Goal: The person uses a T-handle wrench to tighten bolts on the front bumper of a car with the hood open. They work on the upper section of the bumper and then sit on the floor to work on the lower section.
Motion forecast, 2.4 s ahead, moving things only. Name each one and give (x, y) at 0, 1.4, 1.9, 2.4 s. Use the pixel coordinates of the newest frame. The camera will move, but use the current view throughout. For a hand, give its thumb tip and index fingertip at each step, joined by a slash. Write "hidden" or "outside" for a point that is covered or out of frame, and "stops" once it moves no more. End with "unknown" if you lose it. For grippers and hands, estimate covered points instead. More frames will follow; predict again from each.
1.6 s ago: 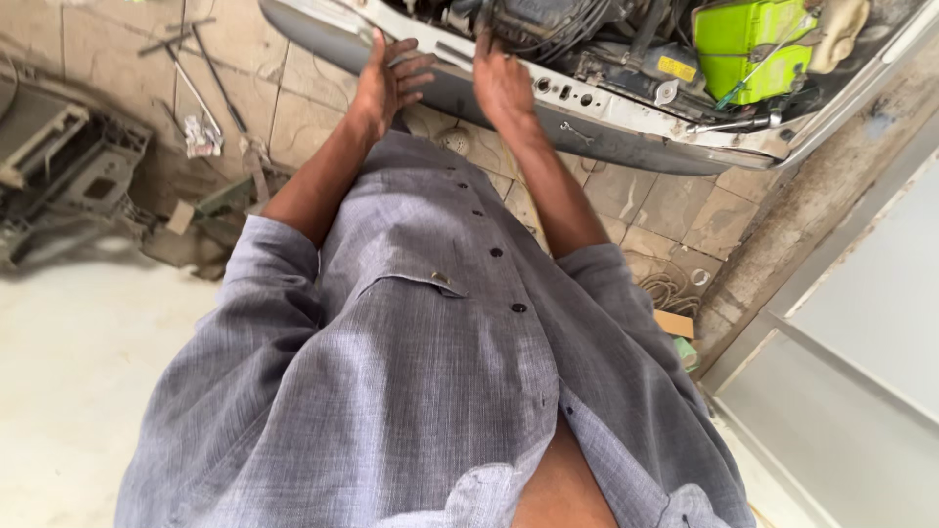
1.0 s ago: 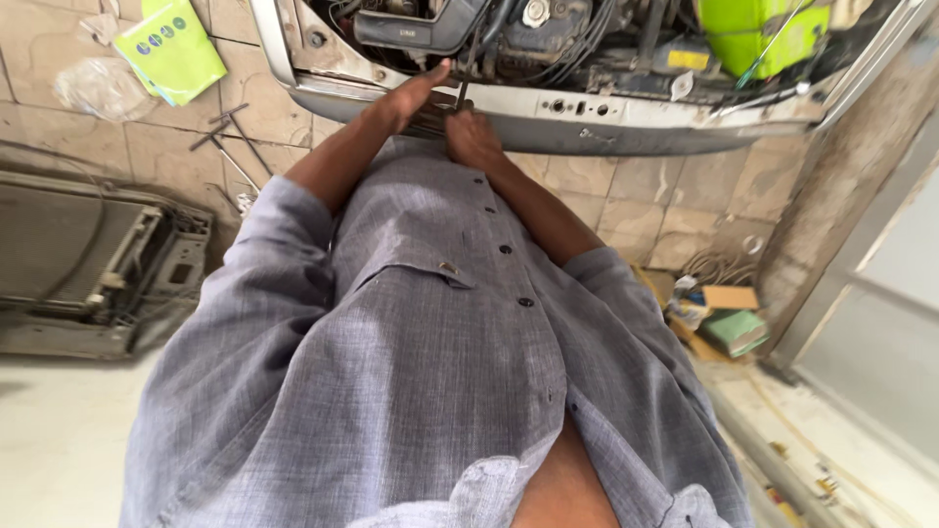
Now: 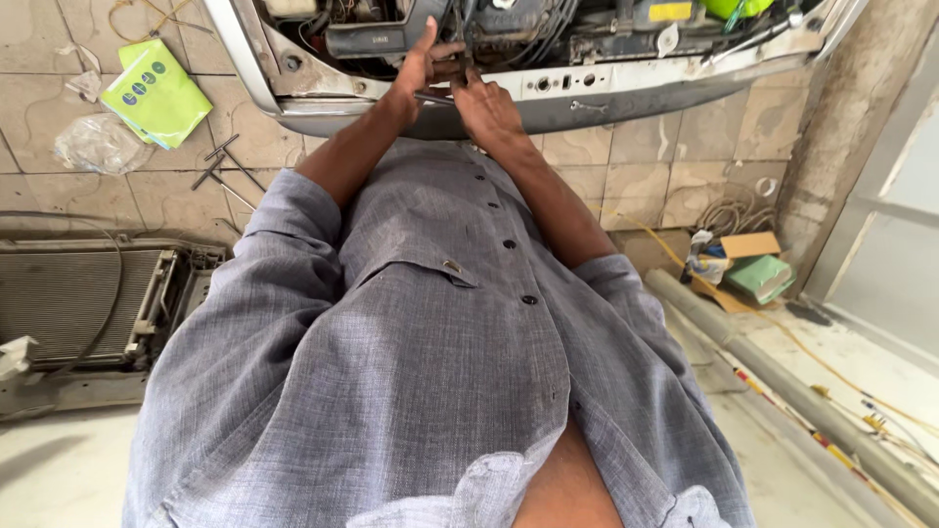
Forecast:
dark metal T-handle wrench: (455, 88) (477, 7) (475, 39) (466, 53)
left hand: (427, 26)/(462, 44) outside (475, 29)/(482, 12) (471, 38)/(470, 17)
right hand: (470, 104)/(461, 85) (478, 34)/outside (491, 98)/(492, 93) (479, 102)/(469, 80)

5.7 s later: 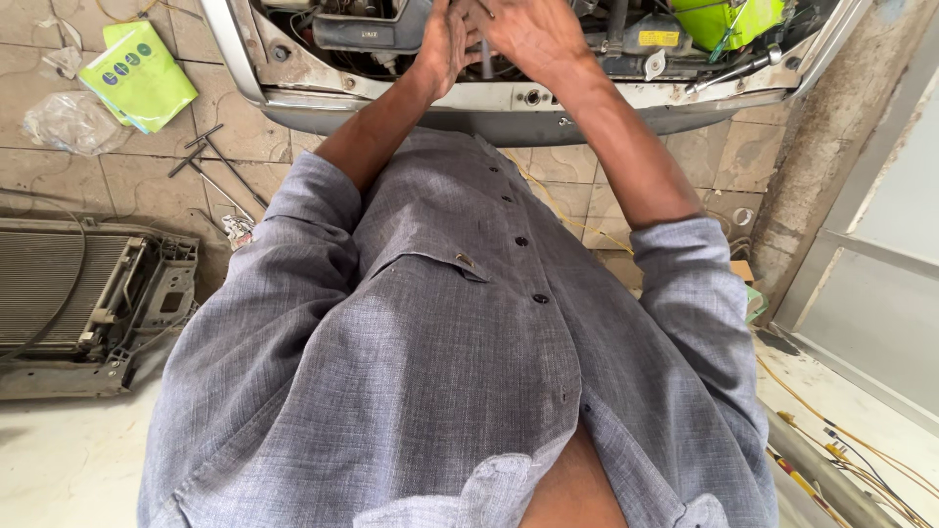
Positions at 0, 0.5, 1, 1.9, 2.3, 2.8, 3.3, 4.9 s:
dark metal T-handle wrench: (486, 41) (495, 30) (479, 14) (488, 25) (499, 41) (477, 18) (466, 37) hidden
right hand: (500, 19)/outside (508, 9)/(504, 2) unknown

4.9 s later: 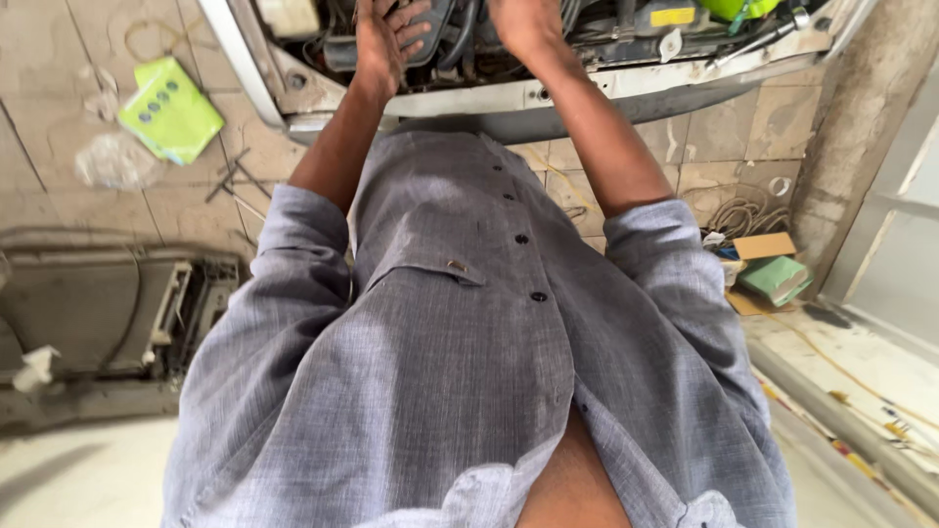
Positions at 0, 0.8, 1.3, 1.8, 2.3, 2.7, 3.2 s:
dark metal T-handle wrench: hidden (463, 50) (467, 77) (472, 109) (400, 137) (380, 152) (386, 191)
left hand: outside (371, 30)/(376, 32) (401, 43)/(404, 45) (373, 115)/(372, 114) (374, 138)/(366, 121) (390, 137)/(384, 123) unknown

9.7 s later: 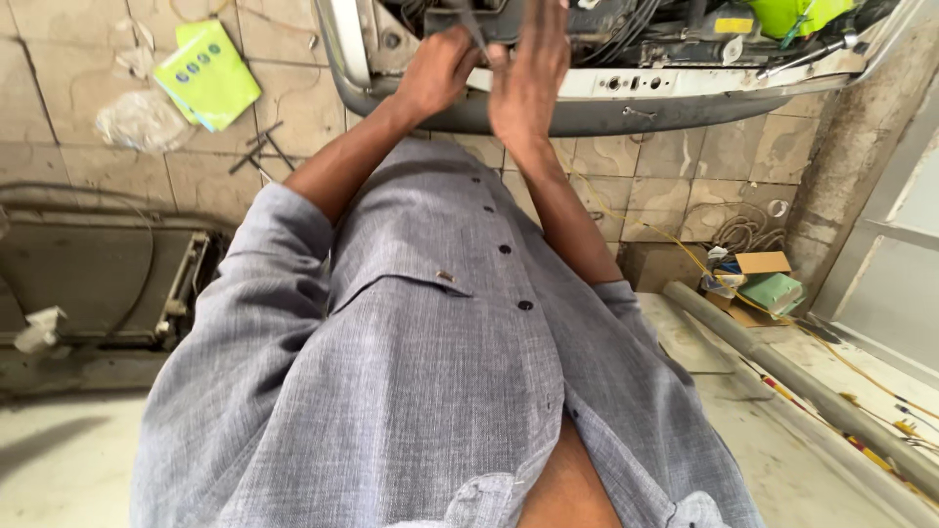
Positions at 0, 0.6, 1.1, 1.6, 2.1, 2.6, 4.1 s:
dark metal T-handle wrench: (472, 29) (456, 27) (498, 55) (472, 2) (496, 81) (622, 136) outside
left hand: (483, 68)/(476, 52) (472, 29)/outside (478, 86)/(483, 72) (477, 56)/(476, 43) (482, 87)/(485, 80) (603, 168)/(609, 157) (920, 108)/(916, 98)
right hand: (493, 44)/outside (404, 60)/(418, 7) outside (456, 52)/outside (468, 0)/outside (635, 148)/(641, 129) outside

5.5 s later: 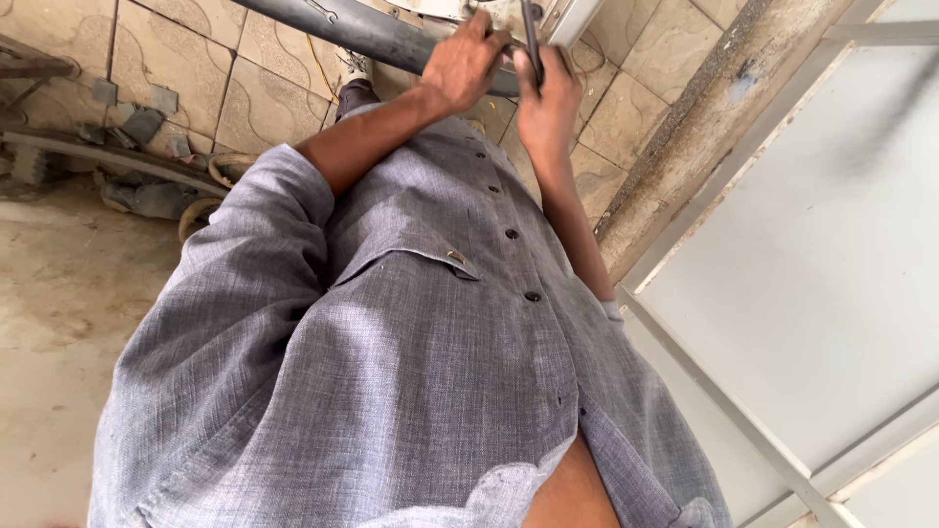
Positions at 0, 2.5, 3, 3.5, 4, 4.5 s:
dark metal T-handle wrench: (528, 38) (501, 30) (495, 17) (482, 76) (520, 44) (523, 58)
left hand: (499, 56)/(506, 35) (492, 29)/(494, 25) (490, 29)/(496, 21) (497, 61)/(516, 30) (500, 55)/(506, 40) (494, 63)/(504, 45)

